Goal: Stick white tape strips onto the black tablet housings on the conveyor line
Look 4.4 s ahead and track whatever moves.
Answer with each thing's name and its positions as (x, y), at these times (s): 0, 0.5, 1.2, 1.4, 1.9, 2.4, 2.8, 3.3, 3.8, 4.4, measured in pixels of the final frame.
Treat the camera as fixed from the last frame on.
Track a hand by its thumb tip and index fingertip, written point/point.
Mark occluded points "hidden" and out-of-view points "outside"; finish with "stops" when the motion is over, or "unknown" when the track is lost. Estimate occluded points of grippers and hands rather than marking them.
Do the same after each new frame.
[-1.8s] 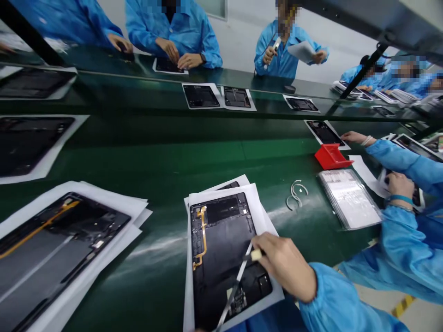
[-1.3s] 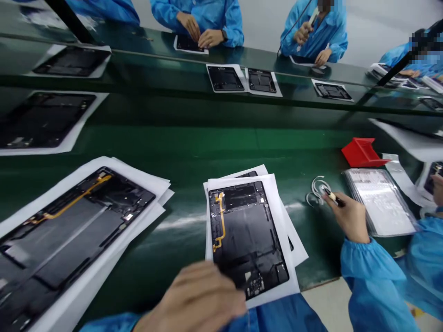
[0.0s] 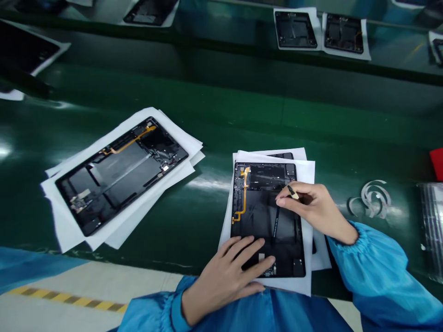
black tweezers with yellowish tape: (293, 193) (280, 192) (278, 193) (278, 193) (277, 193) (277, 193) (278, 191) (305, 199) (313, 218) (316, 213)
black tablet housing on white sheet: (267, 219) (267, 219) (267, 219) (267, 219) (267, 219) (267, 219) (267, 219) (267, 219) (269, 225) (232, 67)
left hand: (266, 288)/(273, 259) (268, 280)/(273, 261) (269, 282)/(273, 261) (269, 283)/(273, 261) (269, 282)/(273, 262) (270, 281)/(272, 261) (273, 278)/(274, 224) (242, 201)/(242, 190) (239, 219)/(236, 209) (220, 53)/(212, 43)
right hand: (276, 201)/(279, 205) (277, 191)/(269, 190) (282, 193)/(269, 190) (282, 193)/(269, 191) (283, 192)/(269, 191) (283, 192)/(269, 191) (282, 189)/(272, 181) (305, 198)/(297, 193) (313, 217)/(308, 206) (315, 213)/(308, 205)

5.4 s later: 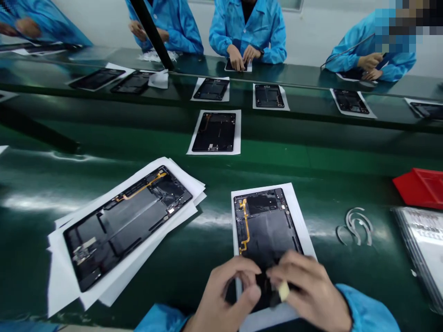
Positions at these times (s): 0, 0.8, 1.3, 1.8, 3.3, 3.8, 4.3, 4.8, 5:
black tweezers with yellowish tape: (282, 292) (298, 261) (306, 246) (374, 244) (278, 274) (272, 291) (269, 241) stops
white tape backing strip: hidden hidden (285, 266) (359, 222) hidden hidden hidden hidden hidden
left hand: (262, 284)/(261, 278) (286, 310)/(291, 318) unknown

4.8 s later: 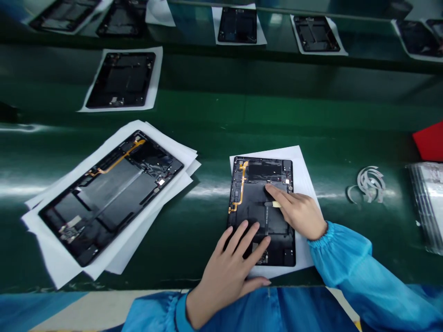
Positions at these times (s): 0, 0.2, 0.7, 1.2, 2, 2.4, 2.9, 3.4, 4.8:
black tweezers with yellowish tape: (274, 204) (274, 204) (273, 205) (297, 183) (318, 187) (321, 186) (321, 183) (314, 185) (325, 191)
left hand: (270, 284)/(269, 240) (265, 269)/(269, 237) (261, 268)/(267, 231) (253, 206)/(261, 194) (277, 183)/(279, 182) (279, 183)/(279, 185) (277, 183)/(278, 186) (276, 184)/(277, 186) (217, 231)/(220, 213)
right hand: (285, 202)/(266, 187) (284, 202)/(266, 187) (284, 203)/(266, 188) (295, 182)/(289, 173) (300, 185)/(296, 185) (303, 183)/(300, 183) (302, 179)/(300, 179) (295, 183)/(293, 183) (311, 190)/(306, 192)

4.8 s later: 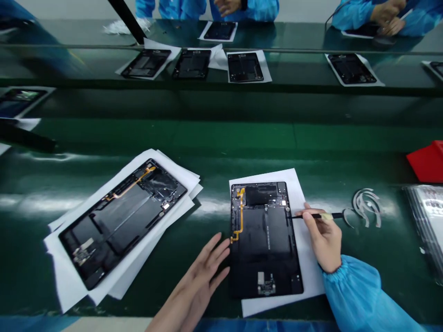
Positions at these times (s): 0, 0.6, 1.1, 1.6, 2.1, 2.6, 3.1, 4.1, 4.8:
black tweezers with yellowish tape: (320, 216) (333, 212) (325, 206) (277, 226) (178, 244) (176, 239) (306, 252) (311, 219) (312, 214)
black tablet housing on white sheet: (264, 239) (278, 235) (239, 119) (198, 109) stops
black tablet housing on white sheet: (123, 222) (123, 222) (123, 222) (123, 222) (128, 220) (111, 255) (252, 253) (251, 244) (251, 244)
left hand: (214, 257)/(220, 236) (249, 222)/(241, 212) (219, 100)/(218, 101) (110, 189)/(113, 187) (113, 189)/(114, 195) (101, 222)/(115, 211) (224, 240)/(222, 217) (270, 206)/(269, 212) (270, 207)/(269, 214)
right hand: (306, 214)/(302, 216) (321, 207)/(315, 207) (315, 203)/(311, 203) (271, 226)/(271, 241) (167, 246)/(167, 262) (168, 236)/(166, 251) (299, 249)/(293, 264) (289, 213)/(287, 213) (291, 207)/(289, 208)

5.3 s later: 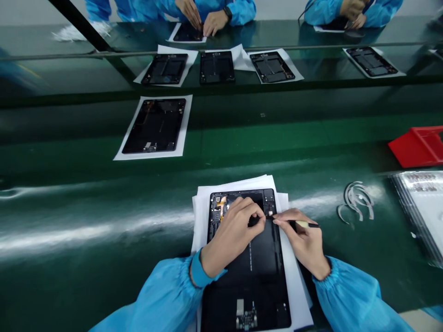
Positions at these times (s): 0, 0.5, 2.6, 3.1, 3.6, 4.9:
black tweezers with yellowish tape: (298, 223) (305, 227) (287, 254) (389, 231) (270, 236) (261, 224)
white tape backing strip: hidden hidden (265, 269) (336, 196) stops
right hand: (278, 220)/(276, 223) (282, 222)/(278, 224) (289, 246)/(274, 249) (385, 225)/(378, 199) (247, 242)/(244, 214) (259, 221)/(250, 225)

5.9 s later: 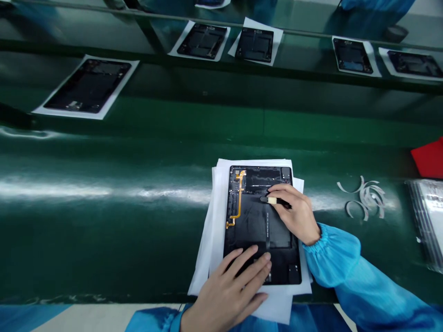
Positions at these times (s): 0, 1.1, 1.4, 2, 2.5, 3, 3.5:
black tweezers with yellowish tape: (276, 200) (303, 207) (311, 225) (327, 233) (331, 203) (334, 166) (314, 203)
black tablet housing on white sheet: (262, 224) (262, 224) (262, 224) (270, 226) (260, 97) (250, 92) (250, 92)
left hand: (269, 292)/(272, 267) (271, 232)/(264, 214) (248, 219)/(244, 203) (215, 215)/(213, 210) (211, 214)/(207, 203) (243, 210)/(249, 193) (273, 195)/(273, 198)
right hand: (275, 199)/(265, 199) (295, 206)/(293, 204) (298, 224)/(300, 219) (306, 227)/(317, 232) (282, 95)/(287, 94) (323, 144)/(309, 170) (293, 200)/(294, 201)

